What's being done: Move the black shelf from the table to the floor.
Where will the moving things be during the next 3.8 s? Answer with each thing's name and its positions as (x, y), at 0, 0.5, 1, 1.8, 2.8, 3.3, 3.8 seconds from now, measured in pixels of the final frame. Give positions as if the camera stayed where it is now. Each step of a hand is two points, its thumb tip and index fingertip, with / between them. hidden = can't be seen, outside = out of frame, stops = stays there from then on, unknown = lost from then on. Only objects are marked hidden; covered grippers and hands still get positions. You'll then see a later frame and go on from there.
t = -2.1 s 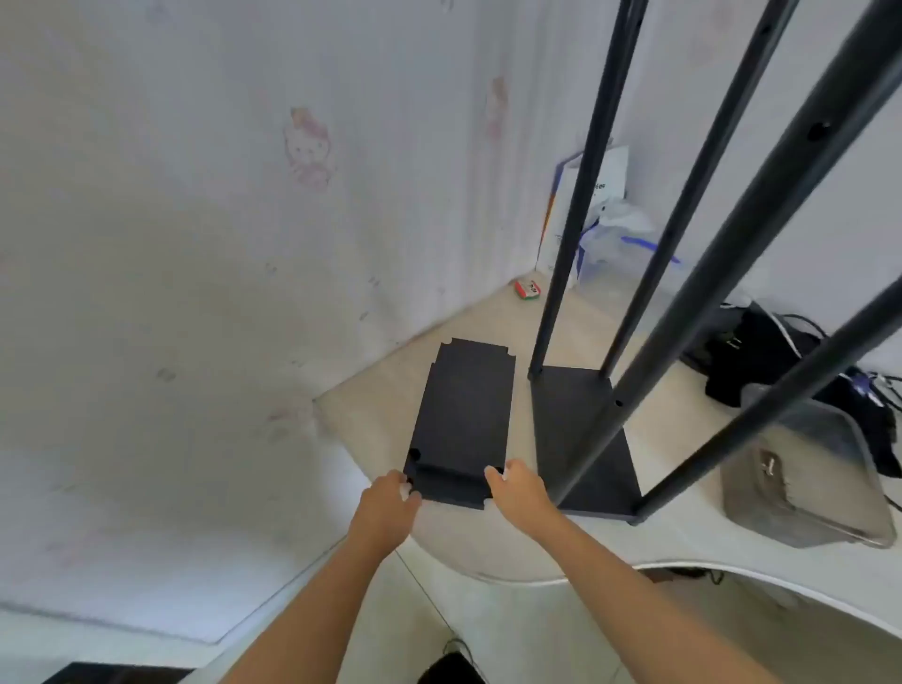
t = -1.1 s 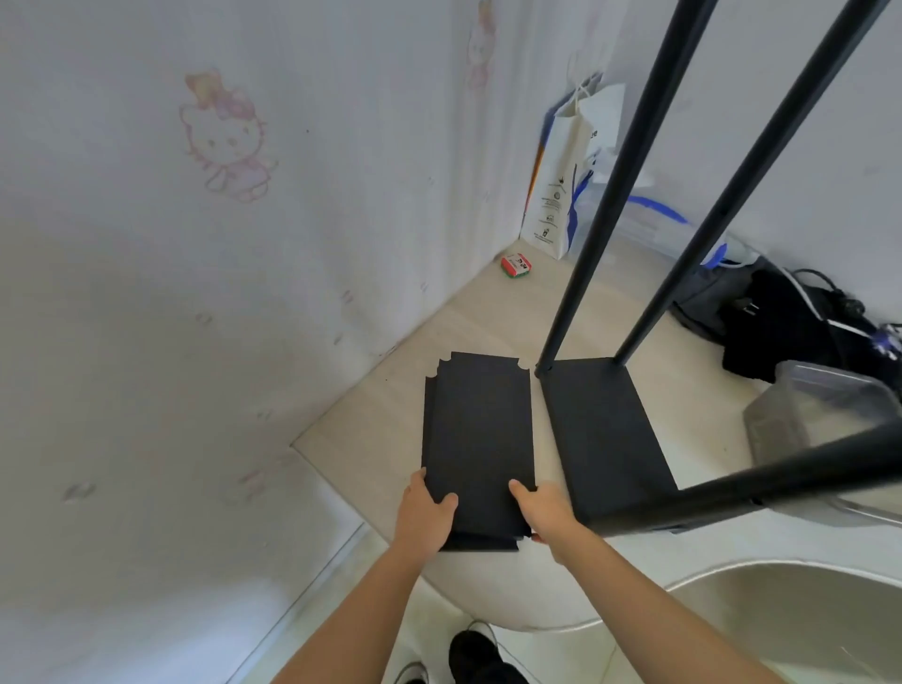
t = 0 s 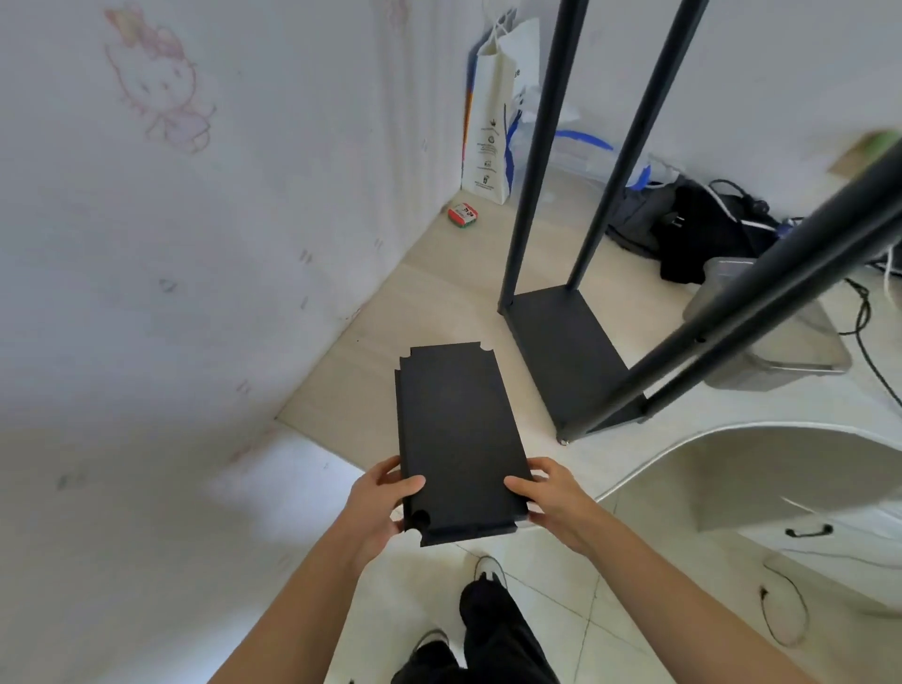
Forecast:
stack of black shelf panels: (459, 440) (498, 581) outside outside outside outside outside
left hand: (423, 482)/(412, 460) (448, 631)/(437, 567) outside outside outside outside outside
right hand: (504, 477)/(515, 463) (544, 668)/(554, 637) outside outside outside outside outside

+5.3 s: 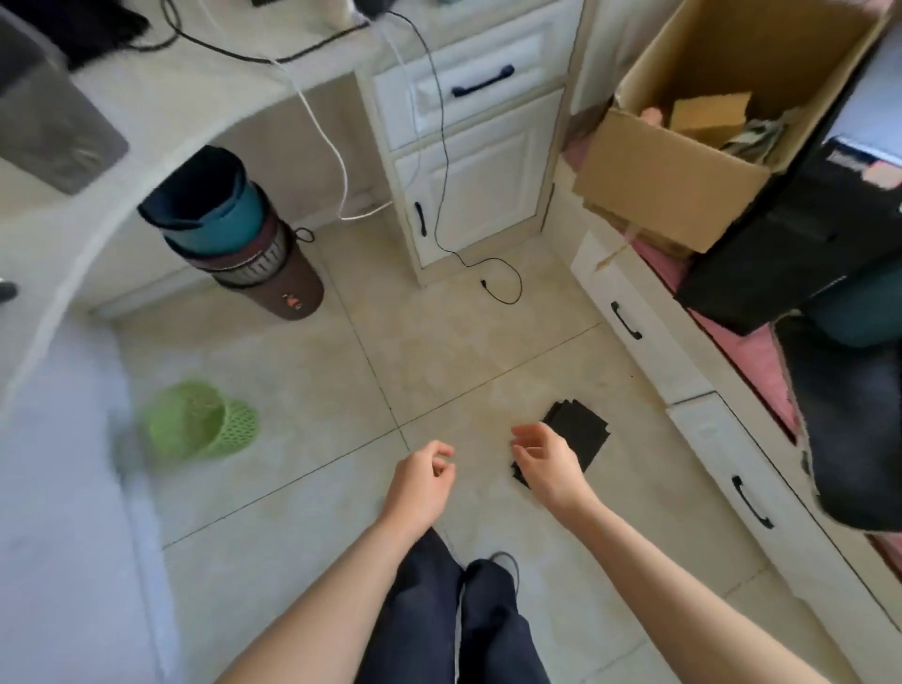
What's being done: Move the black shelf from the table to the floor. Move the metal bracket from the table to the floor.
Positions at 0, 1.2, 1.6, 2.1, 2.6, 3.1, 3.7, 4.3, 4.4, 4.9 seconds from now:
left hand: (446, 468)/(452, 458) outside outside outside unknown
right hand: (518, 445)/(513, 431) outside outside outside outside unknown

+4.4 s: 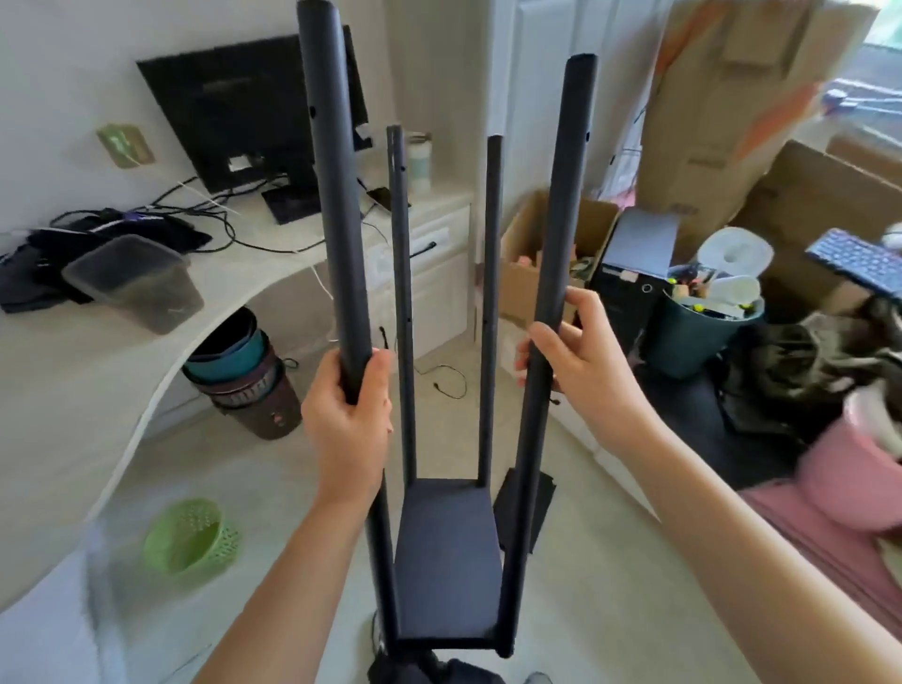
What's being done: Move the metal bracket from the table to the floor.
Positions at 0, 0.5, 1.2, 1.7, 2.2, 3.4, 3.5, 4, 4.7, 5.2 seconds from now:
black four-post metal bracket: (448, 561) (602, 625) (615, 620) (618, 593) (620, 606) (620, 596) (624, 585) stops
left hand: (380, 351)/(381, 373) (621, 444)/(621, 433) (668, 544)/(681, 532) (644, 556)/(650, 549) (639, 582)/(643, 579) (613, 601)/(610, 582) (611, 599)/(611, 583) (578, 590)/(585, 584) (268, 516)/(273, 505) (141, 461)/(142, 447)
right hand: (534, 324)/(542, 297) (747, 491)/(764, 473) (767, 612)/(780, 601) (727, 607)/(735, 596) (717, 646)/(719, 630) (685, 679)/(690, 672) (688, 681)/(693, 679) (631, 619)/(631, 610) (362, 483)/(366, 477) (220, 406)/(221, 404)

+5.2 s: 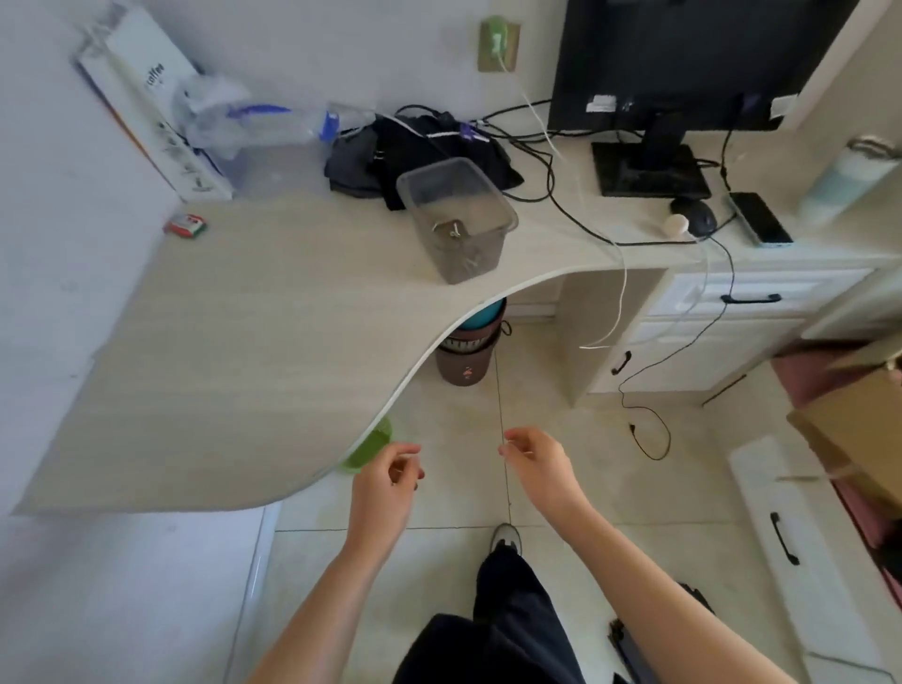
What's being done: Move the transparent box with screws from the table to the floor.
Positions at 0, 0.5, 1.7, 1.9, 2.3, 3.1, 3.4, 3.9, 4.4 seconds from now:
transparent box with screws: (457, 219) (457, 219) (459, 216) (458, 226) (484, 235) (669, 411) (778, 585) outside outside
left hand: (411, 461)/(421, 453) (419, 301)/(427, 293) (429, 173)/(421, 161) (422, 175)/(418, 179) (444, 175)/(442, 189) (629, 324)/(629, 331) (742, 465)/(742, 473) outside outside
right hand: (507, 445)/(503, 436) (494, 298)/(488, 294) (491, 237)/(480, 239) (497, 242)/(487, 242) (531, 256)/(525, 258) (762, 473)/(754, 469) outside outside outside

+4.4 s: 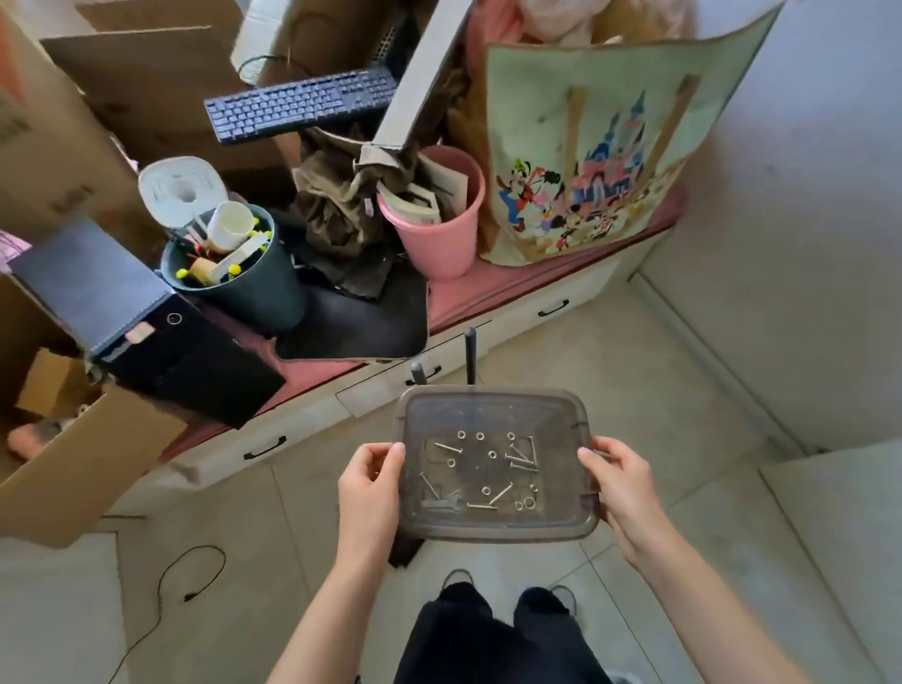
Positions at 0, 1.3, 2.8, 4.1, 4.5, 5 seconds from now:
transparent box with screws: (493, 464) (705, 408) (579, 459) (569, 419) (565, 412) (568, 425)
left hand: (396, 446)/(406, 455) (645, 411)/(640, 419) (555, 464)/(547, 467) (554, 439)/(554, 430) (553, 432)/(540, 421) (553, 476)/(546, 461)
right hand: (579, 452)/(580, 440) (742, 400)/(749, 391) (606, 445)/(618, 437) (586, 416)/(586, 400) (582, 404)/(587, 391) (594, 433)/(590, 426)

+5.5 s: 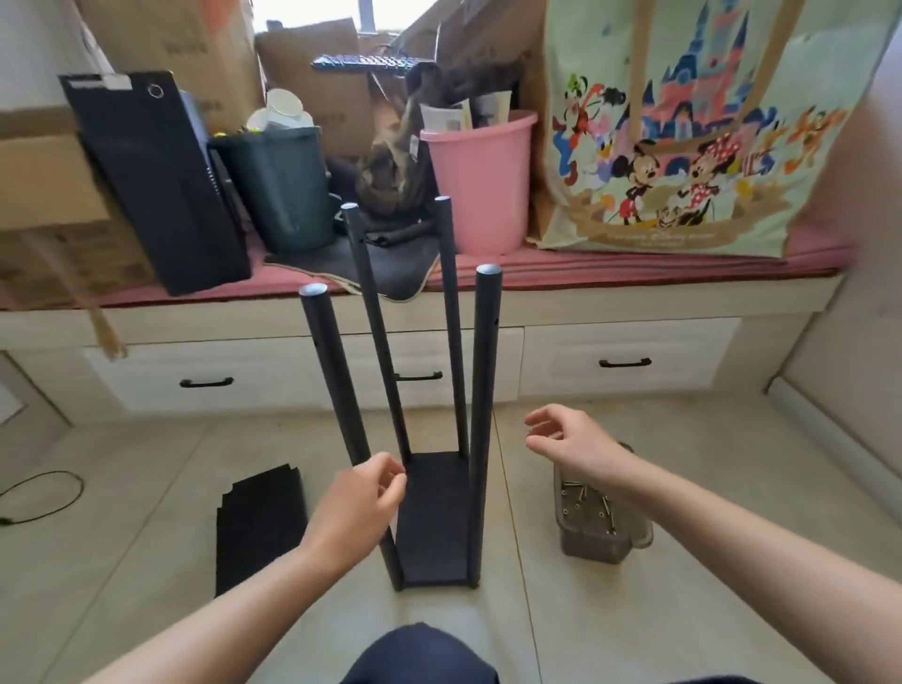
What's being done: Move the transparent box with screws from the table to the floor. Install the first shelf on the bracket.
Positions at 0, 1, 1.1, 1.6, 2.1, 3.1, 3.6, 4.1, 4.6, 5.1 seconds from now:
black four-post metal bracket: (434, 518) (432, 515) (435, 516) (444, 542) (412, 529) (401, 525) (404, 533) (413, 530) (418, 506) (413, 481)
left hand: (403, 472)/(406, 477) (359, 427)/(353, 418) (379, 432)/(372, 417) (482, 465)/(458, 438) (451, 415)/(447, 405) (303, 372)/(298, 363) (319, 394)/(309, 384) (332, 411)/(327, 412) (328, 390)/(324, 391) (320, 386)/(321, 389)
right hand: (523, 435)/(521, 421) (484, 396)/(485, 397) (489, 395)/(491, 394) (509, 412)/(510, 360) (513, 423)/(494, 389) (429, 444)/(435, 417) (465, 402)/(476, 375) (486, 388)/(495, 358) (485, 384)/(493, 364) (474, 375)/(482, 363)

